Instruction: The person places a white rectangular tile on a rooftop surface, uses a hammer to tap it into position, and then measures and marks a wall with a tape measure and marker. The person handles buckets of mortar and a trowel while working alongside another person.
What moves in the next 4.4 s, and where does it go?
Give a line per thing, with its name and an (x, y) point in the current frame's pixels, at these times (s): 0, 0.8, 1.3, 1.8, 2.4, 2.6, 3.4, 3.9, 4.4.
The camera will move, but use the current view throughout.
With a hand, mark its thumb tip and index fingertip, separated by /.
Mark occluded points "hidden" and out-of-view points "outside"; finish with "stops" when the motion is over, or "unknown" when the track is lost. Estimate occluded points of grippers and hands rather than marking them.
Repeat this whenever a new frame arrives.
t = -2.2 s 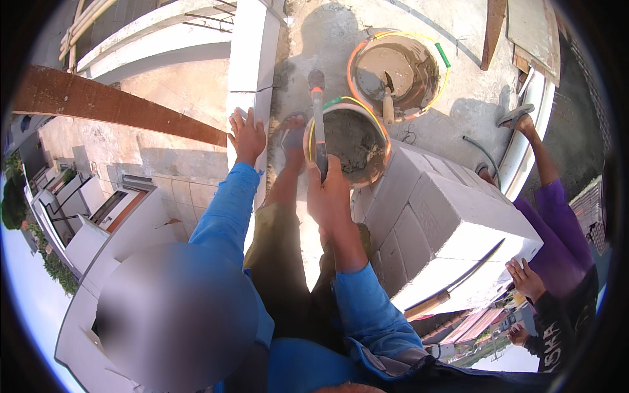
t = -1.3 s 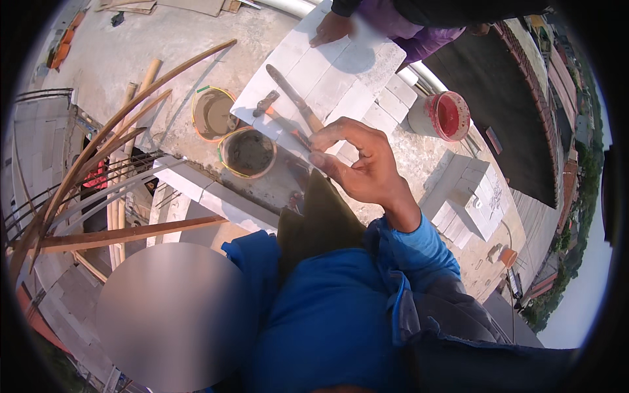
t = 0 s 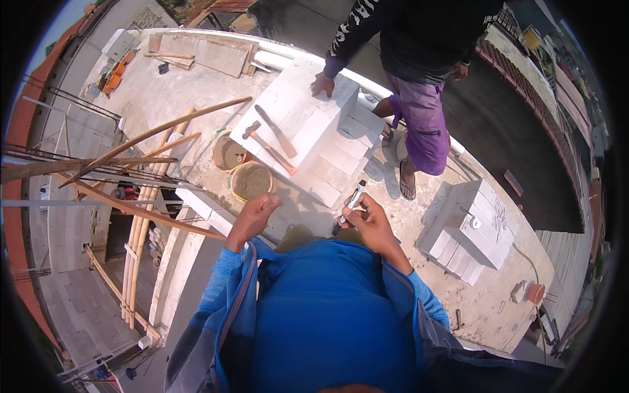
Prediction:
white marker with black cap: (352, 201) (375, 229) (408, 256) (461, 270) (452, 259) (449, 260) (450, 299) (407, 341) (431, 335)
left hand: (276, 201)/(280, 203) (348, 225)/(335, 233) (389, 237)/(371, 245) (463, 249)/(441, 259) (455, 251)/(441, 252) (452, 253)/(436, 255) (450, 174)/(440, 167) (446, 169)/(444, 163) (450, 197)/(449, 202)
right hand: (346, 210)/(346, 206) (371, 225)/(365, 225) (411, 254)/(407, 248) (458, 281)/(468, 276) (454, 271)/(456, 266) (451, 270)/(453, 266) (447, 305)/(449, 306) (405, 339)/(402, 341) (427, 335)/(424, 337)

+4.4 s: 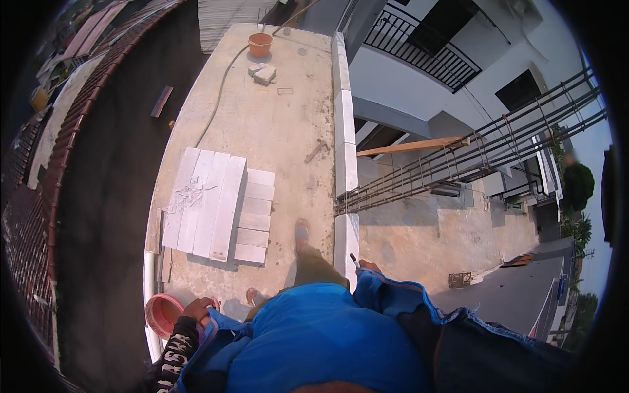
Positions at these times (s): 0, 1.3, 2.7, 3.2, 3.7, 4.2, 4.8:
white marker with black cap: (355, 260) (329, 60) (327, 18) (336, 34) stops
tape measure: hidden (308, 52) (312, 1) (328, 18) (338, 19) stops
left hand: (209, 315)/(213, 311) (307, 51)/(308, 55) outside (325, 8)/(329, 9) (339, 9)/(341, 10) stops
right hand: (356, 269)/(359, 268) (322, 57)/(321, 60) (328, 18)/(328, 19) (336, 34)/(337, 35) stops

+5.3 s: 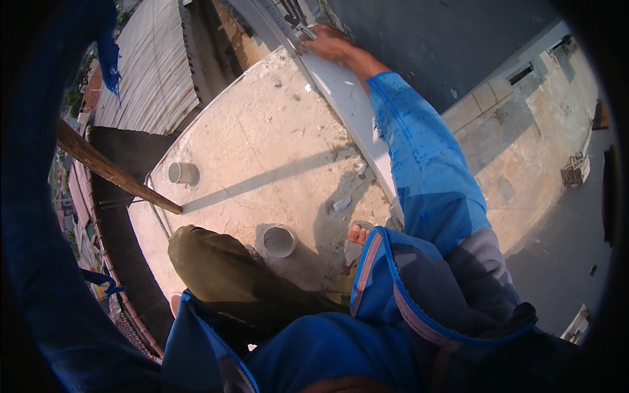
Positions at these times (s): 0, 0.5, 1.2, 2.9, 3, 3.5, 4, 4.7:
white marker with black cap: (305, 30) (308, 30) (318, 5) (316, 7) (320, 6) (312, 6) (324, 7) (315, 13)
tape measure: (278, 20) (275, 16) outside (256, 10) (252, 8) (251, 7) (259, 8) (260, 8)
right hand: (300, 46)/(303, 36) (302, 41)/(303, 37) (275, 4)/outside (273, 4)/(272, 0) (271, 4)/(270, 2) (270, 5)/(269, 2) (274, 4)/outside (276, 4)/outside

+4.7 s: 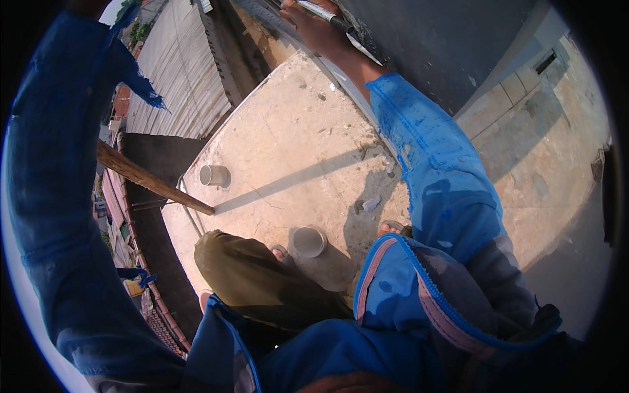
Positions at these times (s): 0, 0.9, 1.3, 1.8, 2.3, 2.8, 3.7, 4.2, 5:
white marker with black cap: (322, 13) (304, 16) (306, 18) (307, 19) outside outside outside outside outside
tape measure: (263, 14) outside outside outside outside outside outside outside outside
right hand: (282, 8)/(281, 1) (269, 16)/(272, 2) (270, 16)/(273, 4) (271, 17)/(275, 3) outside outside outside outside outside

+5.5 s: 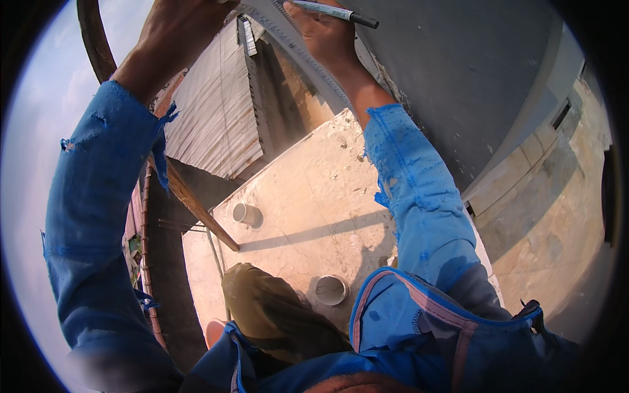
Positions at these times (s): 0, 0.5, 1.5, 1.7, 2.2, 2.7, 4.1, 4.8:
white marker with black cap: (332, 12) (343, 17) (408, 135) (422, 97) outside outside outside outside
tape measure: (285, 39) (270, 41) (268, 193) (282, 178) (311, 52) outside outside outside
left hand: (213, 18)/(228, 6) (192, 23)/(217, 2) (187, 232)/(196, 214) (215, 229)/(223, 217) (314, 136)/(319, 126) (314, 44)/(321, 47) (307, 17)/(328, 28) (312, 21)/(331, 32)
right hand: (290, 8)/(289, 0) (302, 3)/outside (380, 134)/(382, 122) (384, 96)/(386, 85) outside outside outside unknown

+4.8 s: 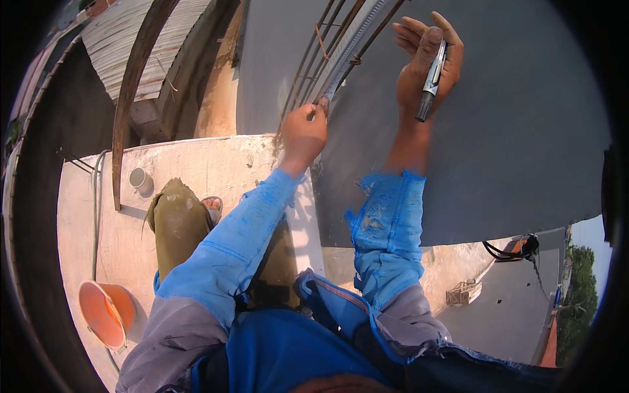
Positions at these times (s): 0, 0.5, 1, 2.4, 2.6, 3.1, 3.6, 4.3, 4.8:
white marker with black cap: (432, 79) (421, 80) (407, 72) (422, 64) (424, 64) (437, 49) (435, 46) (430, 51) (423, 61)
right hand: (426, 30)/(421, 21) (414, 40)/(402, 32) (375, 33)/(385, 24) (422, 30)/(403, 29) (409, 24)/(406, 26) (405, 14)/(401, 17) (399, 11)/(396, 15) (398, 14)/(395, 16) (405, 24)/(397, 20)

